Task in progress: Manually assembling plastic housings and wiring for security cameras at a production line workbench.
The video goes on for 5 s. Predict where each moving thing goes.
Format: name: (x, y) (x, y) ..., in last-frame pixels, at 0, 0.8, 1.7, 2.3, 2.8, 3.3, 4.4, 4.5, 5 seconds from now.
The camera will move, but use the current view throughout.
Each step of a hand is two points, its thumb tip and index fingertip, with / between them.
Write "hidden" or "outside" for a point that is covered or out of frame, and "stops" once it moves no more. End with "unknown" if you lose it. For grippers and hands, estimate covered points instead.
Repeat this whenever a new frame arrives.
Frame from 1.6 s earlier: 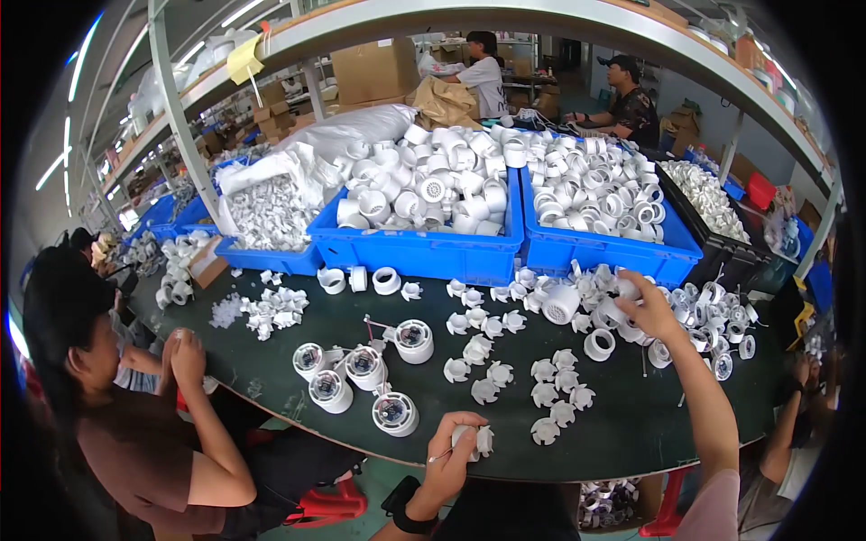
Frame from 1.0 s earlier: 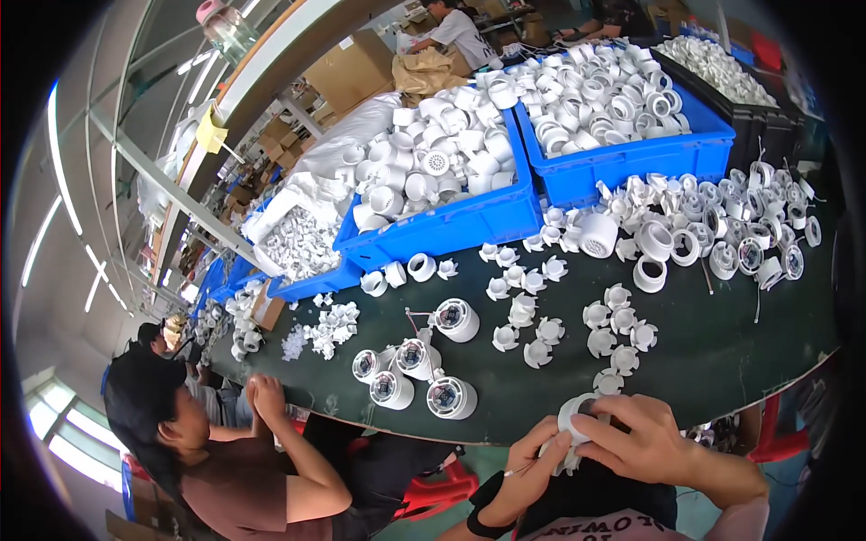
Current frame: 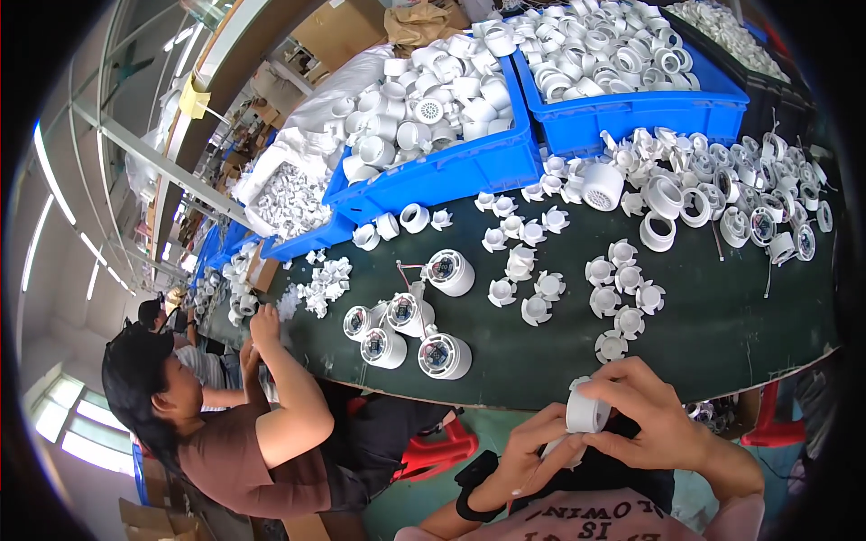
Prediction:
wired camera module with claw insert: (564, 448) (576, 454) (458, 430) (538, 462) (551, 465) (548, 431) (543, 446) stops
white housing ring: (587, 406) (599, 410) (592, 418) (584, 425) (571, 410) (577, 431) (570, 447) stops
left hand: (581, 438)/(589, 424) (580, 432)/(601, 421) (461, 409)/(445, 356) (544, 443)/(560, 425) (550, 443)/(566, 430) (521, 410)/(556, 402) (531, 436)/(552, 414) stops
right hand: (588, 437)/(587, 389) (601, 437)/(592, 416) (593, 447)/(580, 422) (587, 457)/(579, 426) (578, 434)/(567, 380) (579, 453)/(579, 402) (562, 476)/(583, 413) stops

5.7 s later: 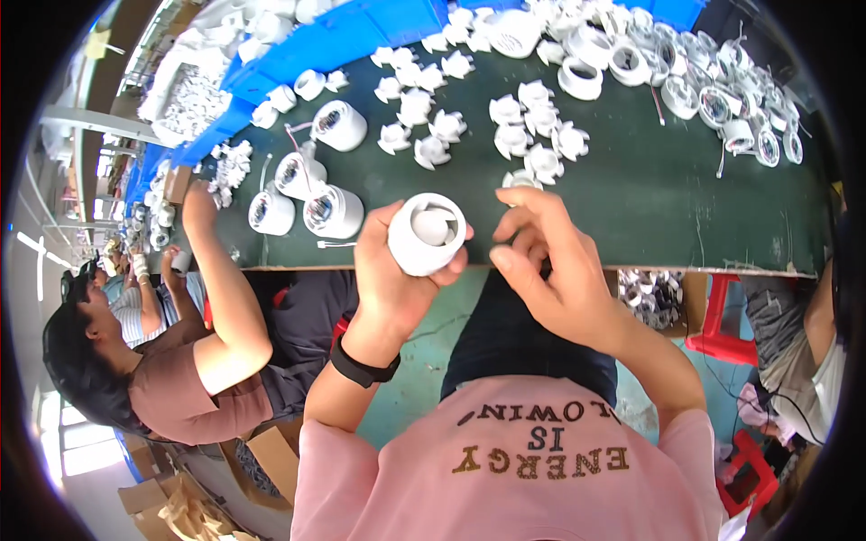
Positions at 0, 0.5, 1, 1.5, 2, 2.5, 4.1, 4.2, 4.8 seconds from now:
wired camera module with claw insert: (419, 243) (557, 151) (596, 163) (587, 146) (541, 214) (528, 266) (484, 302) (486, 305) (437, 276)
white housing ring: (429, 230) (545, 122) (568, 142) (559, 133) (517, 192) (491, 285) (465, 294) (467, 297) (431, 270)
white vented housing cap: hidden hidden hidden (317, 6) (463, 143) (453, 304) (454, 283) (456, 285) (421, 257)
left hand: (396, 205)/(451, 215) (527, 170)/(532, 167) (298, 45)/(267, 47) (329, 10)/(309, 18) (501, 151)/(486, 92) (498, 351)/(452, 266) (484, 314)/(445, 261) (484, 318)/(450, 264) (427, 265)/(429, 250)
right hand: (492, 266)/(496, 206) (535, 175)/(542, 93) (593, 147)/(560, 125) (586, 147)/(554, 110) (558, 249)/(526, 151) (524, 317)/(508, 224) (485, 334)/(496, 280) (488, 332)/(496, 276) (506, 315)/(499, 273)

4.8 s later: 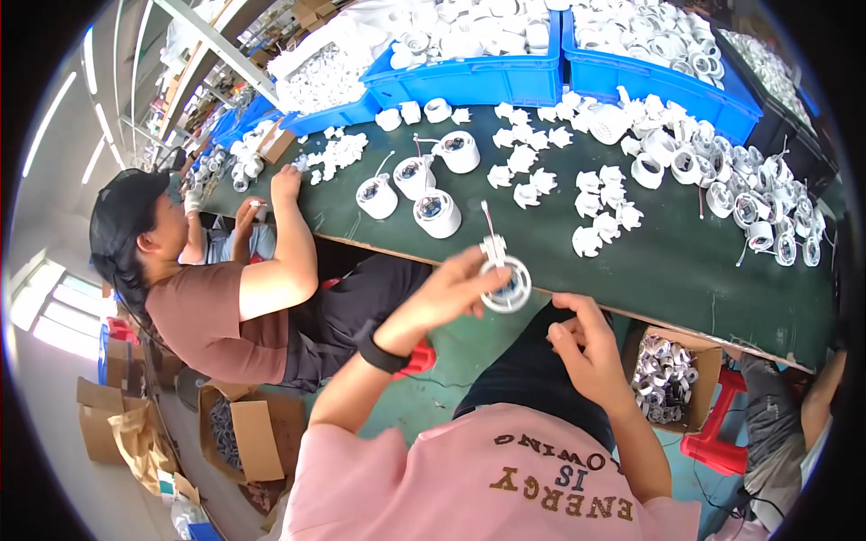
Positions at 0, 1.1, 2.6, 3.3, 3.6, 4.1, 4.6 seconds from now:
wired camera module with claw insert: (506, 285) hidden hidden (362, 140) (362, 140) (364, 139) (378, 132)
white vented housing cap: (499, 265) hidden hidden (366, 131) (366, 131) (368, 133) (381, 127)
white housing ring: (437, 110) (437, 110) (437, 110) (493, 105) (513, 109) stops
left hand: (506, 269)/(506, 263) (441, 139)/(429, 128) (379, 97)/(375, 90) (504, 111)/(489, 103) (523, 114)/(505, 106) (373, 108)/(340, 108) (389, 130)/(360, 127)
right hand: (553, 329)/(556, 296) (603, 263)/(594, 258) (582, 265)/(579, 258) (588, 268)/(583, 264) stops

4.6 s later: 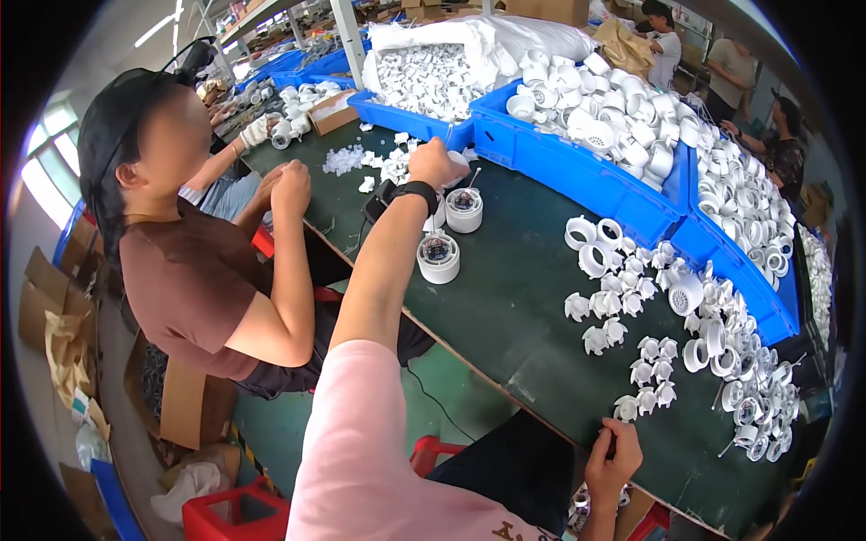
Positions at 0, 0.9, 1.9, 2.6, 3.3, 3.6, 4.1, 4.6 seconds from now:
wired camera module with claw insert: (452, 168) (470, 167) stops
white vented housing cap: (457, 165) (474, 177) stops
left hand: (465, 173)/(435, 151) (504, 227)/(486, 185) (522, 320)/(516, 297) (517, 317)/(513, 301) (500, 323)/(499, 309) (509, 319)/(508, 307) (513, 330)/(511, 320) (521, 333)/(519, 324)
right hand: (609, 429)/(606, 423) (609, 428)/(608, 422) outside/(726, 469) unknown

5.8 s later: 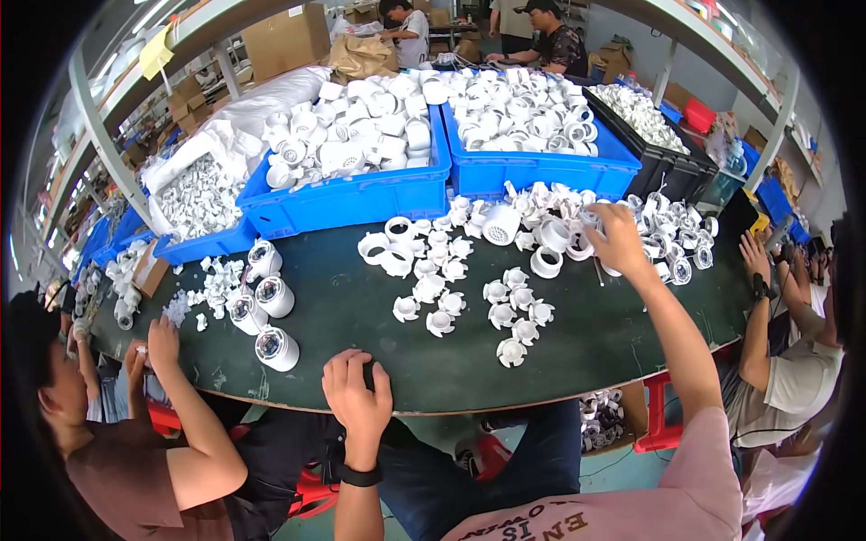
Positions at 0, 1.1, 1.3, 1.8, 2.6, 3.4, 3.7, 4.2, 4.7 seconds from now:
wired camera module: (612, 262) (627, 272) (613, 280) (609, 281) (593, 297) (555, 294) (551, 296) stops
left hand: (374, 366)/(368, 360) (554, 352)/(550, 319) (560, 314)/(552, 304) (569, 298)/(560, 291) (572, 301)/(557, 279) (508, 368)/(505, 327) (510, 367)/(502, 325) (514, 372)/(505, 330) (518, 375)/(507, 332)
right hand: (590, 231)/(591, 211) (617, 273)/(618, 257) (615, 282)/(621, 280) (617, 280)/(612, 261) (601, 306)/(597, 277) (567, 305)/(555, 277) (559, 307)/(549, 278) (555, 315)/(547, 280) (555, 314)/(542, 283)

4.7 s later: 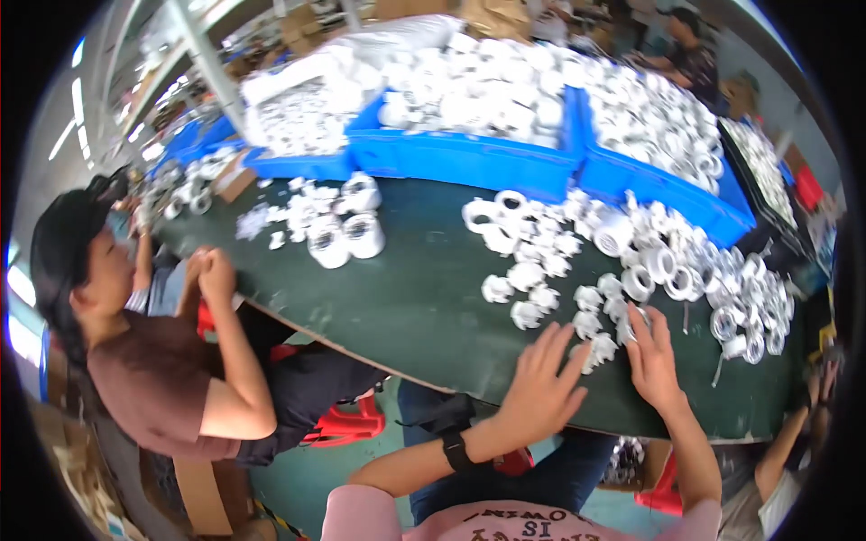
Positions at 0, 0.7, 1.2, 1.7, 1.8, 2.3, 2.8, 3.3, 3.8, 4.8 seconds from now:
white housing ring: (501, 237) (501, 237) (500, 240) (532, 382) (550, 385) (554, 408) (586, 347) (658, 373) (660, 372) hidden
wired camera module: (632, 325) (469, 387) (438, 383) (501, 378) (509, 384) (533, 405) (565, 338) (656, 391) (668, 382) (484, 367)
white claw-shaped insert: (586, 357) (453, 407) (456, 394) (513, 384) (525, 385) hidden hidden hidden hidden hidden
white vented housing cap: (613, 234) (613, 234) (613, 234) (613, 234) (613, 234) (613, 234) (613, 234) (599, 222) (620, 361) (471, 339)
left hand: (580, 394)/(587, 348) (432, 375)/(476, 345) (417, 365)/(454, 341) (504, 365)/(510, 355) (507, 364)/(518, 360) (538, 389)/(540, 381) (584, 337)/(577, 316) (610, 241)/(589, 202) (613, 383)/(650, 315) (488, 362)/(474, 331)
right hand: (634, 343)/(633, 308) (506, 360)/(482, 333) (519, 254)/(520, 249) (526, 389)/(537, 354) (543, 386)/(549, 357) (560, 407)/(558, 378) (579, 385)/(606, 344) (647, 390)/(669, 364) (654, 404)/(674, 350) (567, 411)/(585, 365)

